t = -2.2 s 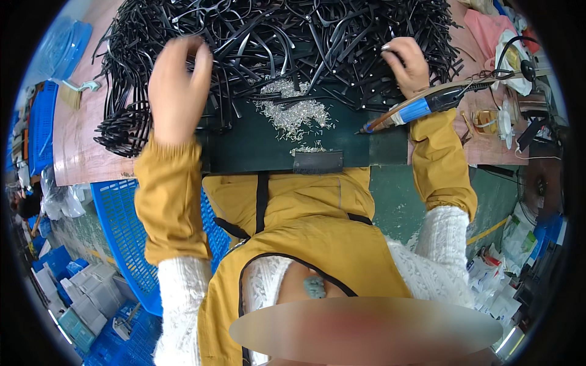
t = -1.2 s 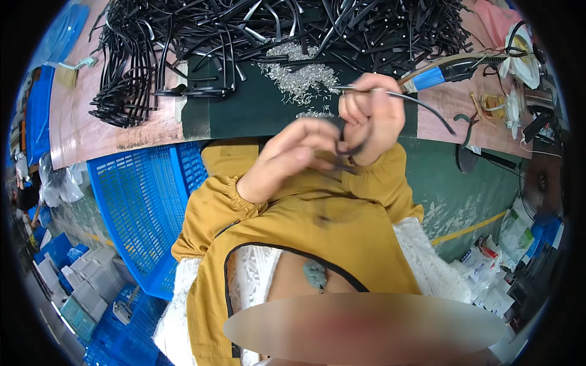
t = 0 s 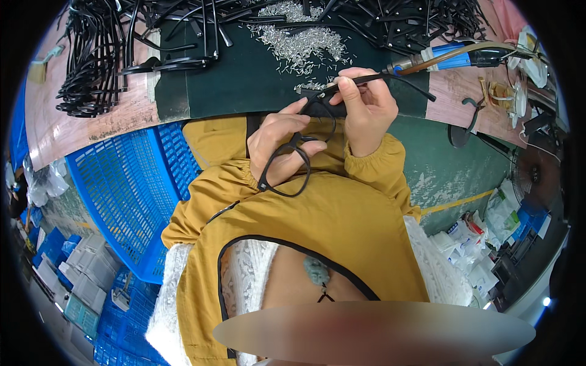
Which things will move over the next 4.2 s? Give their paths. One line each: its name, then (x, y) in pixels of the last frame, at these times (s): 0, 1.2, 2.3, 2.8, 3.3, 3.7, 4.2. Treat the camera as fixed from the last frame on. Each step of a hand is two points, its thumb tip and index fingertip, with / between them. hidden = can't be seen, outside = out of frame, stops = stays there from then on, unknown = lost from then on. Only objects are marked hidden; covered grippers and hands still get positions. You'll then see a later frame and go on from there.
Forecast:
blue and black electric screwdriver: (451, 57) (451, 57) (451, 57) (445, 51) (414, 40) (428, 97) (415, 77)
black eyeglass frame front: (299, 145) (277, 128) (311, 155) (319, 136) (313, 140) (322, 154) (322, 155)
black eyeglass temple arm: (383, 76) (294, 154) (316, 163) (313, 194) (264, 187) (254, 162) (264, 160)
black eyeglass temple arm: hidden (355, 71) (341, 54) (348, 48) (290, 54) (294, 73) (295, 72)
left hand: (323, 151)/(298, 123) (269, 88)/(304, 112) (323, 125)/(340, 124) (338, 98)/(334, 75) (315, 108)/(331, 108) (328, 120)/(338, 122) (327, 121)/(342, 127)
right hand: (339, 80)/(339, 75) (328, 82)/(336, 85) (325, 89)/(325, 84) (479, 58)/(468, 41) (448, 21)/(423, 10) (453, 110)/(426, 67) (443, 81)/(407, 62)

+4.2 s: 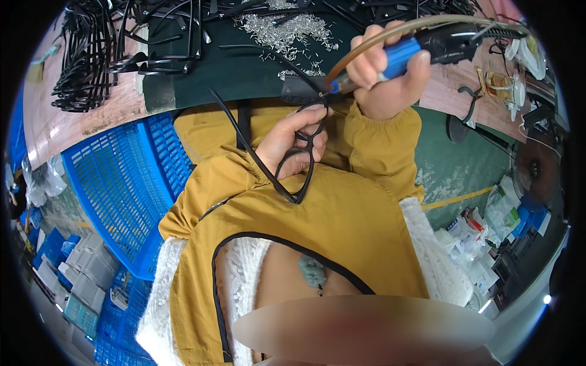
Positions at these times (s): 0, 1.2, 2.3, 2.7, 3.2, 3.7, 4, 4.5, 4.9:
blue and black electric screwdriver: (399, 57) (376, 39) (444, 42) stops
black eyeglass frame front: (309, 144) (281, 142) hidden hidden hidden (132, 80) stops
black eyeglass temple arm: (250, 149) (348, 132) hidden hidden hidden hidden hidden hidden hidden
black eyeglass temple arm: (280, 60) (317, 219) hidden hidden hidden hidden hidden hidden hidden
black eyeglass frame front: hidden hidden hidden hidden hidden (257, 115) (273, 129) (225, 98) (234, 102)
black eyeglass temple arm: hidden hidden hidden (471, 78) (395, 86) (354, 60) (352, 71) (304, 147) (298, 167)
left hand: (313, 108)/(329, 114) (297, 125)/(304, 118) (165, 27)/(159, 44) unknown
right hand: (429, 58)/(390, 41) (402, 26)/(372, 16) outside (517, 100)/(514, 90) (377, 76)/(371, 70) (325, 66)/(323, 60) (319, 70)/(318, 65) outside (359, 29)/(355, 20)

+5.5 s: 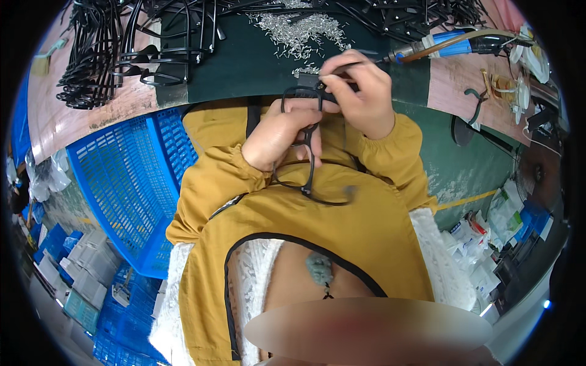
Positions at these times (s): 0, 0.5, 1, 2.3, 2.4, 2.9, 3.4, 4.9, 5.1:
blue and black electric screwdriver: (451, 44) (451, 44) (433, 38) (432, 46) (426, 38) (422, 46) (414, 39) (456, 47) (456, 47)
black eyeglass frame front: (305, 140) (300, 119) (282, 112) (310, 139) (301, 116) (301, 131) (299, 137) hidden hidden
black eyeglass temple arm: (337, 201) (311, 204) (252, 203) (249, 153) (243, 136) (369, 132) (370, 131) hidden hidden
black eyeglass temple arm: (353, 65) (313, 28) (250, 37) (280, 47) (271, 29) (340, 201) (335, 212) hidden hidden
left hand: (314, 110)/(337, 110) (309, 82)/(326, 70) (281, 84)/(306, 81) (310, 98)/(339, 106) (293, 84)/(328, 83) (317, 117)/(325, 104) (313, 123)/(321, 109) (185, 47)/(180, 24) (173, 38)/(169, 45)
right hand: (327, 74)/(328, 69) (441, 83)/(440, 74) (455, 30)/outside (429, 28)/(420, 24) (434, 22)/(428, 13) (419, 20)/(410, 4) (397, 15)/(397, 9) (435, 5)/outside outside

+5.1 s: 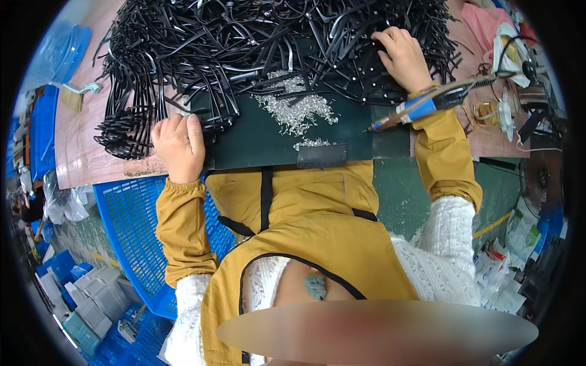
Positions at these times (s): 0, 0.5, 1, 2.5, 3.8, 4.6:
black eyeglass frame front: hidden hidden hidden (302, 194) (303, 195) (292, 175)
black eyeglass temple arm: hidden hidden (429, 157) (361, 147) (313, 193) (300, 170)
black eyeglass temple arm: hidden hidden hidden hidden (351, 130) (278, 109)
left hand: (202, 116)/(199, 120) outside (233, 29)/(254, 14) (320, 198)/(303, 179) (312, 175)/(331, 173) (298, 148)/(311, 136)
right hand: (383, 50)/(376, 36) (398, 39)/(400, 35) (426, 147)/(426, 146) (329, 148)/(330, 145) (333, 140)/(334, 134) (376, 152)/(379, 142)

